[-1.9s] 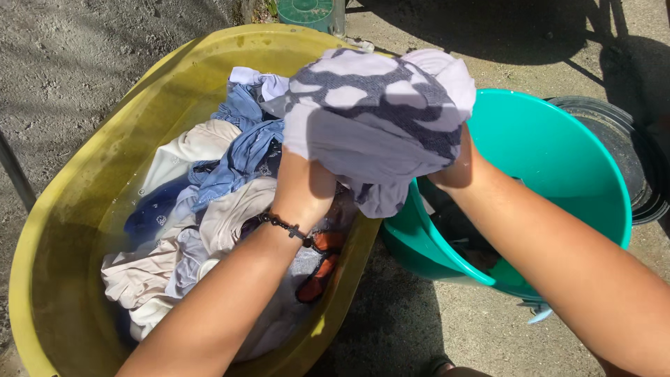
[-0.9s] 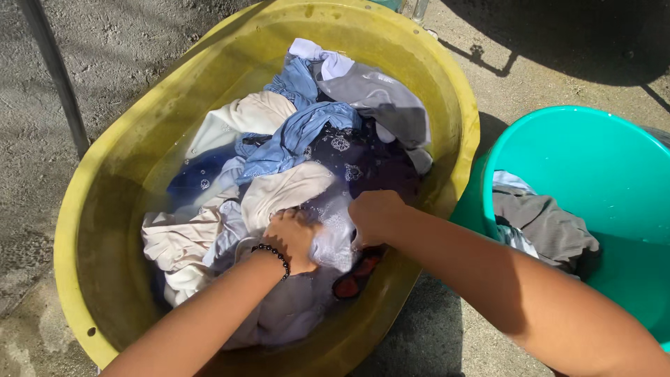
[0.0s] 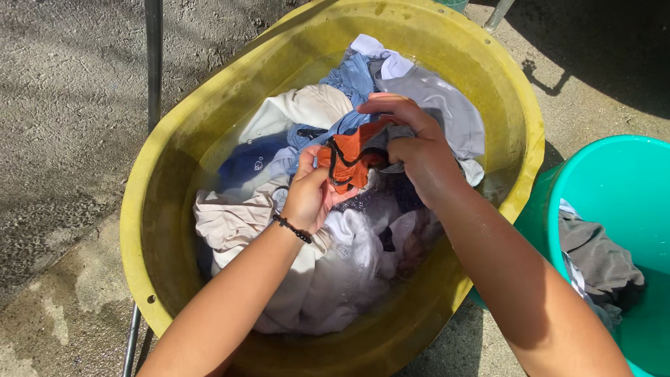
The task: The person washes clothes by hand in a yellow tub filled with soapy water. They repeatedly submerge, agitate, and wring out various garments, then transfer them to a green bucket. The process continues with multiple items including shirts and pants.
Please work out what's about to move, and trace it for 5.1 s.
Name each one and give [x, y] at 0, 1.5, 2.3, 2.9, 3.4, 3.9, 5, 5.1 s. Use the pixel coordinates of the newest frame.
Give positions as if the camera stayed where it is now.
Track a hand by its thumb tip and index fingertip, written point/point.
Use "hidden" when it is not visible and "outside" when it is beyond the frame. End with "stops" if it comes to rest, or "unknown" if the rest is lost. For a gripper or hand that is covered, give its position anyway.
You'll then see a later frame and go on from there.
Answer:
orange garment with black trim: [354, 155] [427, 164] [563, 228] stops
white sock with dark logo: hidden hidden [348, 239] [315, 164] [305, 170] [340, 177] [567, 252] [567, 252]
left hand: [333, 172]/[334, 153] [355, 159]/[374, 154] [348, 252]/[357, 229] [306, 139]/[305, 124] [276, 133]/[282, 132] [282, 132]/[290, 129] [527, 262]/[559, 212] [480, 253]/[505, 215]
right hand: [393, 154]/[371, 115] [416, 135]/[445, 136] [406, 194]/[412, 170] [332, 198]/[333, 160] [339, 189]/[333, 136] [329, 148]/[334, 151] [614, 235]/[629, 194] [597, 230]/[606, 192]

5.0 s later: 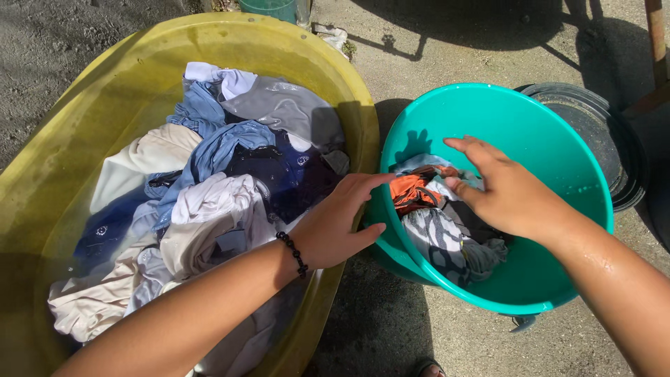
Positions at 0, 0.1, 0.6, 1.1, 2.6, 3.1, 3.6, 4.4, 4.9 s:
large beige garment: [126, 288] [126, 288] [126, 288] [133, 316] outside hidden hidden hidden hidden
left hand: [379, 230]/[387, 172] [343, 237]/[352, 192] [168, 371]/[194, 323] [198, 290]/[210, 277] [32, 294]/[22, 264] unknown
right hand: [439, 175]/[439, 132] [421, 177]/[417, 139] [236, 308]/[187, 281] [223, 273]/[211, 258] [158, 260]/[170, 226] unknown

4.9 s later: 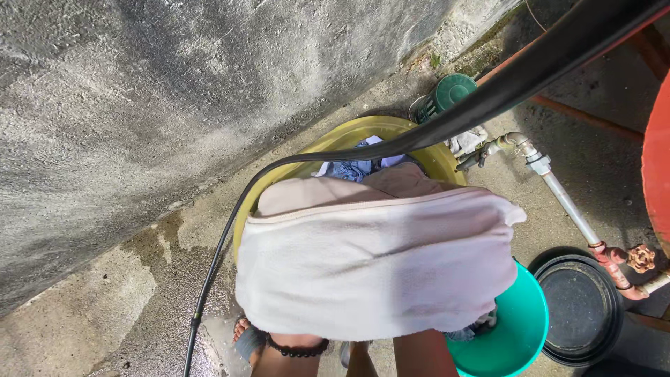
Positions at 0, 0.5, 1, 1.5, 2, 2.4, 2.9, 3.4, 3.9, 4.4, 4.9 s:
large beige garment: [375, 257] [391, 260] [360, 267] [335, 271] [382, 280] [382, 272] [346, 251] [380, 281] [378, 269] [417, 277] outside
left hand: [305, 260]/[317, 242] [284, 269]/[301, 253] [278, 267]/[304, 244] [287, 286]/[310, 245] [363, 317]/[373, 258] [344, 284]/[335, 236] [312, 256]/[316, 242] [297, 265]/[313, 237] [354, 264]/[363, 232] [410, 272]/[421, 235] outside/[567, 351]
right hand: [384, 238]/[406, 214] [374, 259]/[389, 232] [375, 277]/[385, 249] [392, 254]/[387, 230] [395, 233]/[370, 220] [433, 243]/[404, 229] [471, 251]/[434, 233] [482, 236]/[460, 212] [428, 233]/[420, 215] [455, 257]/[459, 242] outside

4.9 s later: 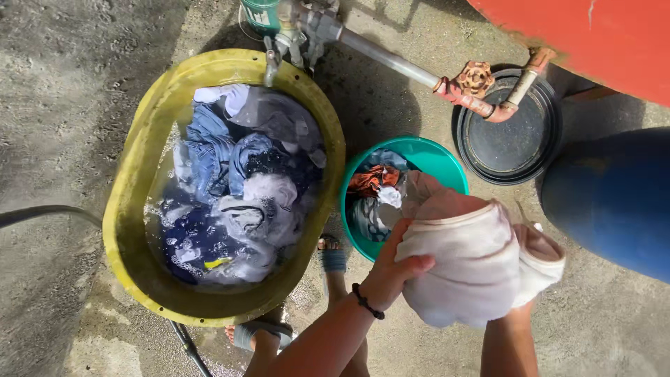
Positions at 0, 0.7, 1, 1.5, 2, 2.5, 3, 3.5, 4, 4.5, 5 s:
large beige garment: [471, 257] [397, 222] stops
pale gray garment with black trim: [245, 217] [245, 217] [245, 217] [263, 226] [220, 249] [227, 245] [234, 258] [234, 262] [231, 260] [294, 231] [398, 196]
left hand: [423, 260]/[419, 224] [344, 248]/[333, 226] [307, 243]/[299, 215] [276, 221]/[281, 208] [225, 234]/[216, 214] [223, 234]/[228, 223] [231, 236]/[235, 232] [228, 239]/[238, 235] [228, 234]/[231, 230] [278, 270]/[281, 241] [281, 246]/[284, 226]
right hand: [474, 238]/[487, 221] [394, 219]/[397, 200] [324, 224]/[323, 206] [289, 218]/[285, 198] [249, 231]/[241, 210] [245, 219]/[238, 206] [240, 234]/[230, 230] [218, 269]/[223, 266] [217, 276]/[219, 274] [298, 268]/[291, 255] [318, 247]/[321, 234]

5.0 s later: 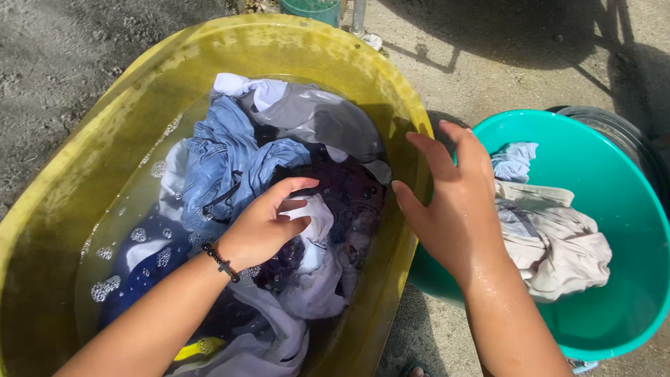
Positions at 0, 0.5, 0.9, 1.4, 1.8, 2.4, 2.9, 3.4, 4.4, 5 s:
small white sock: [147, 252] [147, 252] [136, 291] [174, 293] [155, 307] [215, 216] [162, 245] [191, 265] hidden hidden
dark purple garment: [343, 191] [343, 191] [343, 191] [343, 191] [343, 191] [343, 191] [343, 191] [343, 191] [343, 191] [252, 245]
small navy blue garment: hidden [189, 309] [164, 257] [193, 224] stops
left hand: [307, 228]/[315, 189] [175, 358]/[177, 306] [126, 297]/[108, 263] [176, 313]/[177, 313] [158, 280]/[163, 279] [149, 219]/[152, 203] [125, 234]/[160, 215] [177, 233]/[226, 218] [275, 293]/[282, 258] [182, 267]/[186, 259]
right hand: [398, 197]/[414, 146] [210, 337]/[181, 288] [198, 250]/[192, 239] [224, 226]/[204, 184] [167, 257]/[160, 260] [197, 187]/[217, 180] [157, 245]/[149, 234] [159, 257]/[170, 262] [399, 205]/[409, 149] [283, 241]/[270, 227]

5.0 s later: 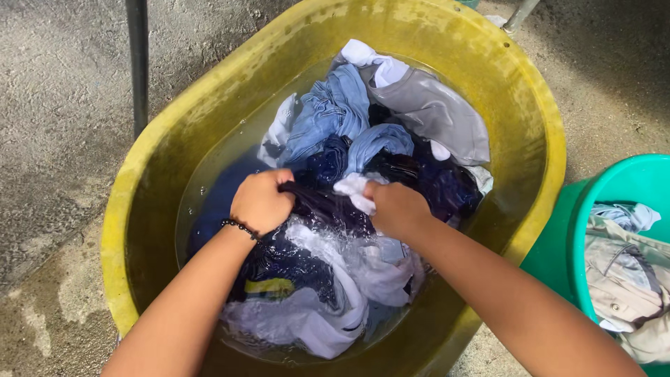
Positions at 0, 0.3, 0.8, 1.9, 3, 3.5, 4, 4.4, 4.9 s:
dark purple garment: [330, 204] [295, 175] [318, 184] [318, 186] [293, 139] [340, 122] [335, 191] [284, 149] [335, 183]
left hand: [287, 198]/[292, 192] [242, 157]/[231, 154] [281, 179]/[258, 130] [302, 200]/[297, 185] [243, 121]/[254, 103] [252, 105]/[274, 101] [315, 172]/[314, 167] [249, 138]/[248, 138] [307, 157]/[338, 162]
right hand: [376, 213]/[368, 195] [344, 211]/[329, 173] [326, 195]/[336, 191] [321, 213]/[329, 195] [325, 192]/[348, 100] [388, 112]/[406, 93] [355, 180]/[334, 177] [327, 192]/[351, 125] [348, 186]/[354, 147]

